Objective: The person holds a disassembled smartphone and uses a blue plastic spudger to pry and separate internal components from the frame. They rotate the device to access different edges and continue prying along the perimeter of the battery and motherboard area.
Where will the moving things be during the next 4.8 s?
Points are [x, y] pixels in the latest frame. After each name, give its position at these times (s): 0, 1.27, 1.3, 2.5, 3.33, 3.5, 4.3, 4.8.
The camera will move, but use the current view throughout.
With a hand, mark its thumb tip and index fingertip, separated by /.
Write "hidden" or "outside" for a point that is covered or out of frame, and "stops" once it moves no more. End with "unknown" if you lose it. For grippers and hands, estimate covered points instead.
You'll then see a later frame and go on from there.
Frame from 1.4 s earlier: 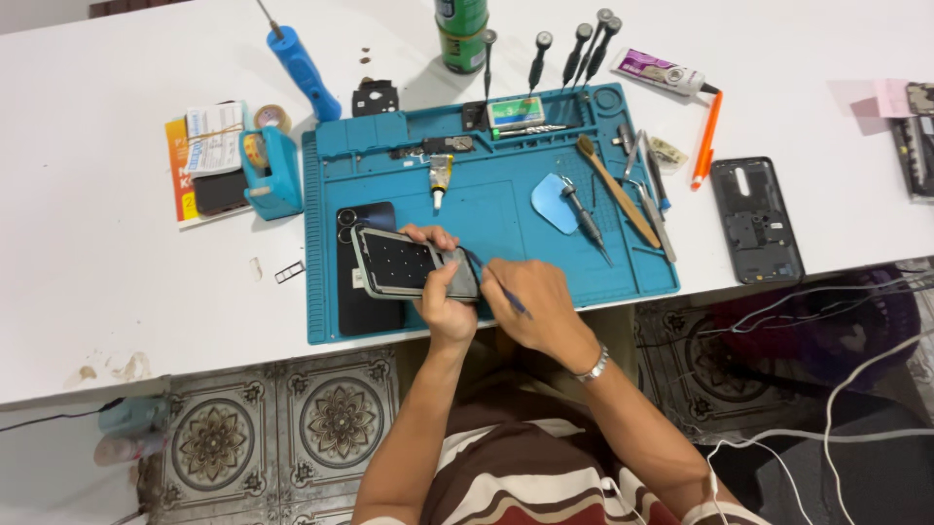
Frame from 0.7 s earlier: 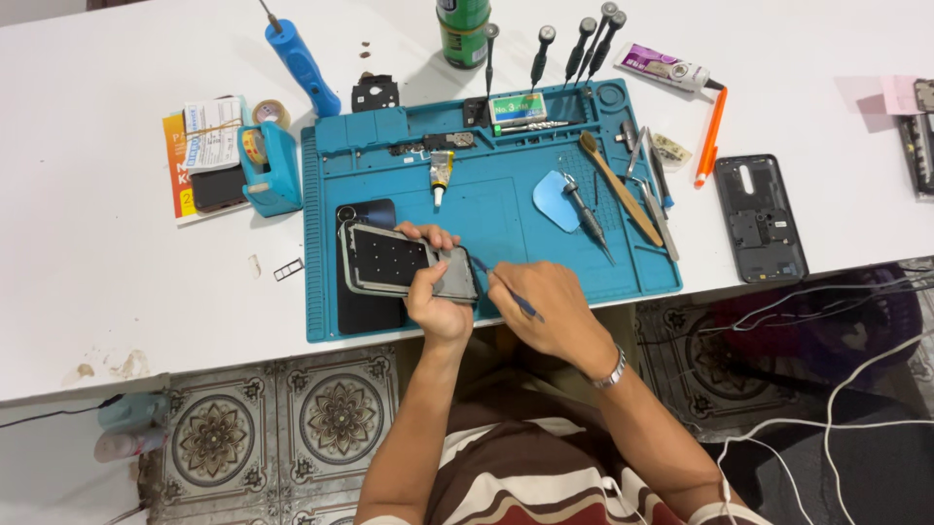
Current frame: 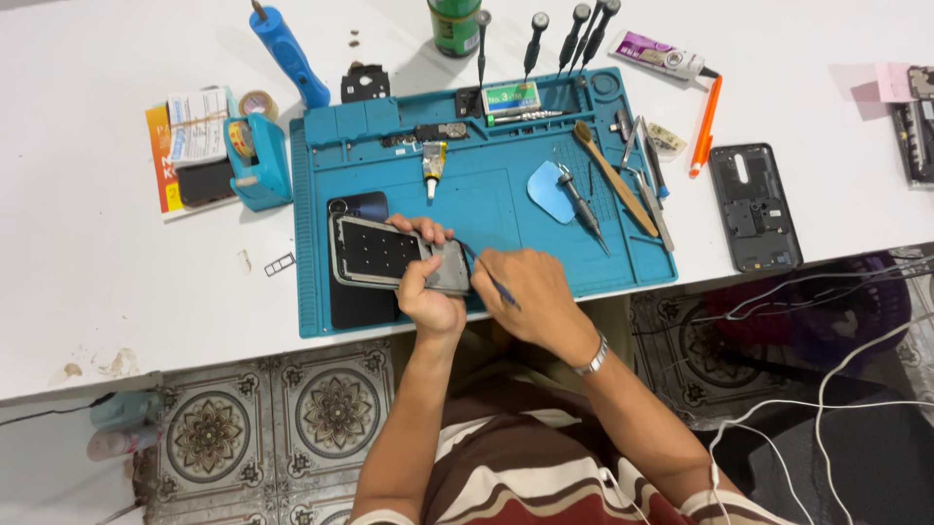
disassembled smartphone frame: [400, 257] [404, 257] [403, 258] [404, 258] [408, 255] [409, 254] [414, 244] [409, 246]
thin blue spudger: [490, 277] [535, 273] [535, 273] [537, 274] [536, 277] [536, 277] [523, 261] [523, 258]
left hand: [431, 262]/[408, 225] [358, 248]/[408, 221] [349, 252]/[405, 220] [336, 261]/[405, 222] [350, 253]/[410, 219] [356, 248]/[414, 216] [371, 240]/[432, 204] [363, 241]/[425, 207]
right hand: [478, 272]/[494, 282] [510, 268]/[499, 253] [510, 268]/[499, 253] [513, 268]/[500, 254] [513, 271]/[499, 258] [513, 271]/[498, 258] [496, 257]/[482, 242] [494, 260]/[479, 240]

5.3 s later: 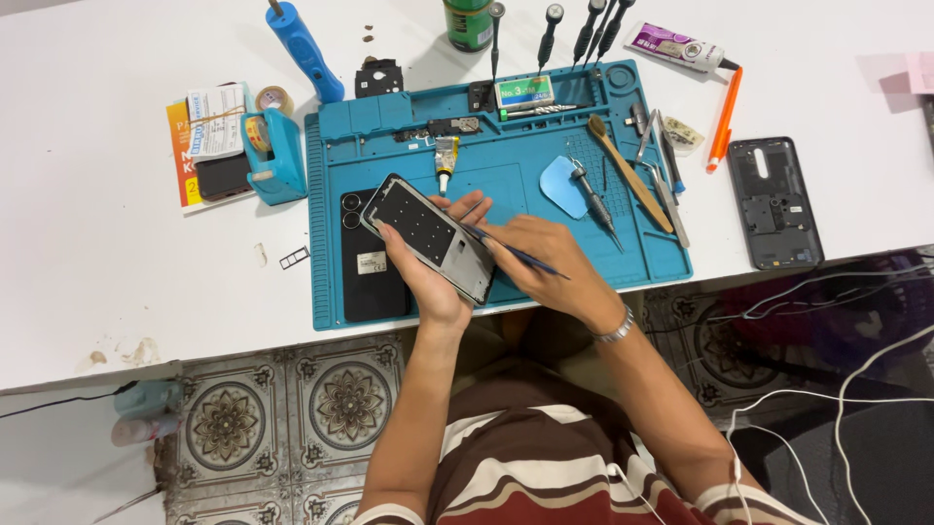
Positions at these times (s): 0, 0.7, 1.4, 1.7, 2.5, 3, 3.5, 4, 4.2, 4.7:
disassembled smartphone frame: [429, 241] [441, 240] [442, 241] [441, 242] [444, 245] [448, 245] stops
thin blue spudger: [515, 251] [517, 256] [505, 259] [510, 274] [519, 285] [516, 280] [529, 303] [531, 288] [528, 283] [516, 266]
left hand: [377, 228]/[447, 204] [394, 234]/[458, 198] [401, 247]/[440, 199] [398, 246]/[449, 200] [408, 254]/[464, 206] [413, 252]/[463, 208] [416, 254]/[476, 210] [416, 253]/[473, 207] [417, 249]/[473, 206] [416, 252]/[460, 204]
right hand: [491, 250]/[479, 230] [491, 245]/[484, 224] [481, 244]/[474, 214] [490, 259]/[483, 231] [498, 277]/[494, 247] [495, 263]/[497, 246] [507, 278]/[513, 269] [508, 268]/[505, 250] [504, 263]/[504, 252] [488, 245]/[484, 227]

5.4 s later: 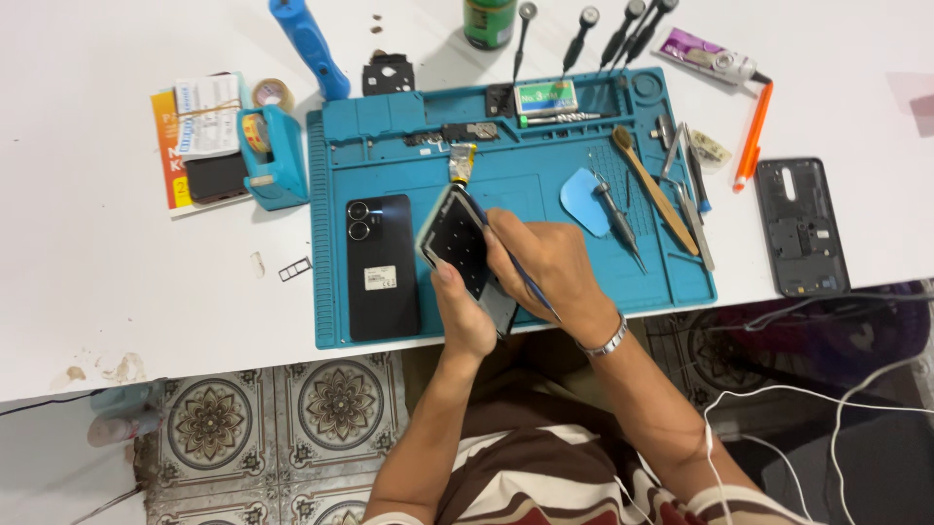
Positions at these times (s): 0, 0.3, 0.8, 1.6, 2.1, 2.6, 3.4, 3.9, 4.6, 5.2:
thin blue spudger: [518, 264] [537, 299] [542, 319] [549, 329] [540, 313] [557, 320] [536, 302] [632, 271] [579, 257] [579, 255]
left hand: [442, 267]/[484, 224] [439, 267]/[486, 219] [444, 279]/[494, 220] [450, 280]/[496, 217] [440, 280]/[490, 222] [445, 283]/[489, 218] [436, 271]/[481, 218] [429, 269]/[483, 223] [424, 272]/[478, 227] [427, 265]/[477, 222]
right hand: [490, 235]/[490, 222] [512, 273]/[515, 258] [518, 295]/[528, 292] [528, 302]/[533, 299] [515, 289]/[526, 293] [528, 288]/[538, 295] [505, 276]/[510, 261] [600, 255]/[581, 288] [567, 261]/[593, 271] [589, 233]/[563, 254]

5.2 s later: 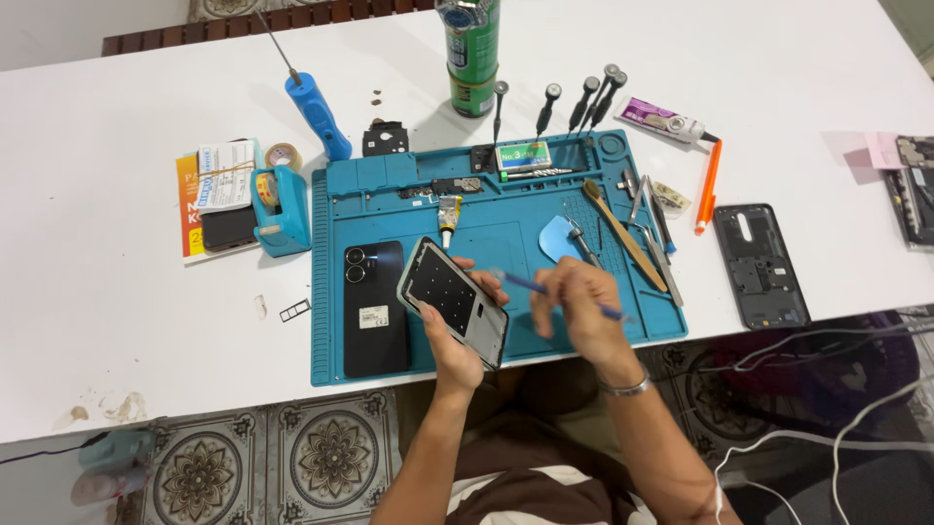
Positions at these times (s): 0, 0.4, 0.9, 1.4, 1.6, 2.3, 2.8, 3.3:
thin blue spudger: [562, 296] [503, 298] [508, 300] [506, 300] [508, 301] [504, 304] [506, 301] [518, 310]
left hand: [419, 306]/[467, 267] [428, 319]/[464, 278] [427, 328]/[464, 290] [433, 328]/[473, 283] [436, 326]/[474, 278] [439, 322]/[463, 268] [432, 321]/[460, 266] [420, 309]/[457, 259]
right hand: [569, 275]/[547, 295] [475, 266]/[458, 256] [481, 270]/[462, 262] [472, 272]/[456, 251] [464, 267]/[457, 244] [458, 259]/[454, 247] [455, 249]/[463, 269] [466, 263]/[475, 280]

